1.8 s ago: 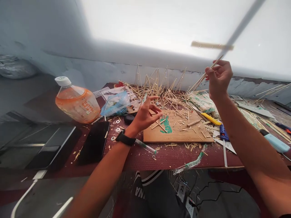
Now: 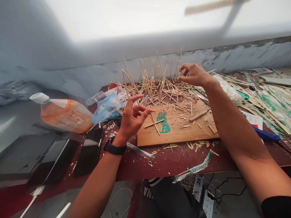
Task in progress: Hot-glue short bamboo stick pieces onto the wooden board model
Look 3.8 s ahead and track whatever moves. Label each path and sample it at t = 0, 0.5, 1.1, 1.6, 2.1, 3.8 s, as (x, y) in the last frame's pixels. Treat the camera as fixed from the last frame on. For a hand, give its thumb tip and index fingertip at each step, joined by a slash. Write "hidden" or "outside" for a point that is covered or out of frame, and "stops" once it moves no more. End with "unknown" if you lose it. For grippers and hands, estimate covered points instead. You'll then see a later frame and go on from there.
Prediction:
bamboo stick A-frame with blue foot: (158, 68) (158, 68) (158, 68) (153, 73) (150, 78) (202, 16)
left hand: (150, 110)/(143, 97) (151, 111)/(147, 100) (153, 114)/(152, 104) (152, 114)/(152, 104) (152, 114)/(152, 103) (151, 115)/(147, 98)
right hand: (178, 80)/(178, 75) (174, 86)/(173, 81) (149, 52)/(154, 50) unknown

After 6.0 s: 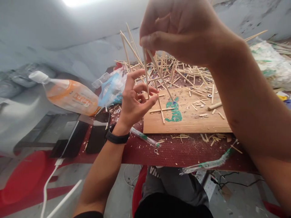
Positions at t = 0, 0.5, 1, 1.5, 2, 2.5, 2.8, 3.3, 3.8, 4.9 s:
bamboo stick A-frame with blue foot: (156, 78) (155, 80) (154, 81) (154, 83) (153, 81) (151, 79) (149, 79) (146, 80) stops
left hand: (159, 98)/(148, 73) (161, 96)/(148, 74) (160, 97)/(148, 75) (160, 97)/(148, 74) (158, 96)/(147, 74) (155, 95)/(142, 73) (153, 94)/(142, 73) (150, 94)/(140, 73) (151, 93)/(138, 72) (115, 73)/(106, 67)
right hand: (145, 42)/(144, 42) (144, 47)/(142, 46) (144, 52)/(140, 50) (144, 52)/(142, 50) (140, 46)/(140, 43) (140, 40)/(140, 39) (141, 41)/(139, 38) (141, 43)/(140, 39) (141, 44)/(139, 38) unknown

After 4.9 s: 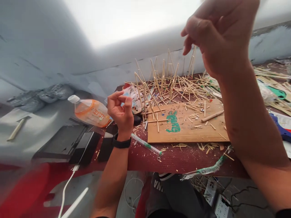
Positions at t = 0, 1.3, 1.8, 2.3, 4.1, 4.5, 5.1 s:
right hand: (185, 23)/(188, 35) (243, 83)/(247, 92) (240, 88)/(241, 95) (205, 118)/(203, 119) unknown

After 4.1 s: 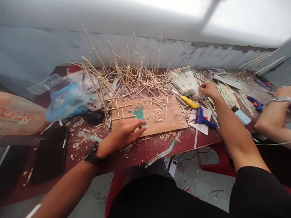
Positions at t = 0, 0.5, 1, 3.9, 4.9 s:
chopsticks in green-printed wrapper: hidden hidden hidden (216, 59) (152, 115)
left hand: (145, 128)/(145, 127) (147, 128)/(146, 127) (145, 128)/(146, 126) (145, 127)/(146, 125) (139, 120)/(141, 112)

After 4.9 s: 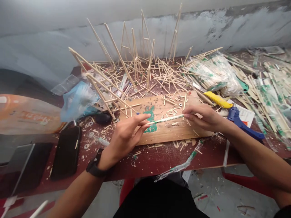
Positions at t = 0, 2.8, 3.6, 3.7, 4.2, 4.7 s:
chopsticks in green-printed wrapper: (165, 120) (167, 116) (165, 105) (165, 107) (164, 112) (170, 121)
left hand: (148, 124)/(150, 117) (149, 124)/(151, 117) (144, 121)/(145, 113) (145, 122)/(147, 114) (146, 123)/(150, 117) (151, 129)/(155, 124)

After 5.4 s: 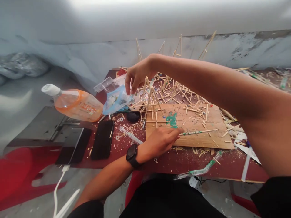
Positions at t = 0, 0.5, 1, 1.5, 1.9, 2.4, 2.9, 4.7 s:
tall bamboo stick A-frame: (136, 96) (139, 102) (142, 94) (143, 84) (152, 76) (162, 72) (163, 77) (174, 71)
chopsticks in green-printed wrapper: (196, 133) (198, 134) (199, 135) (199, 135) (199, 135) (198, 136) (198, 135) (194, 126)
left hand: (178, 136)/(183, 133) (176, 137)/(183, 133) (178, 138)/(183, 134) (181, 137)/(184, 134) (180, 137)/(183, 134) (179, 137)/(183, 134) (179, 137)/(182, 133) (178, 130)/(180, 127)
right hand: (131, 91)/(142, 90) (124, 100)/(136, 100) (138, 88)/(135, 90) (148, 74)/(143, 77) (155, 53)/(150, 58) (167, 48)/(161, 53) (166, 56)/(162, 62) (213, 128)/(210, 126)

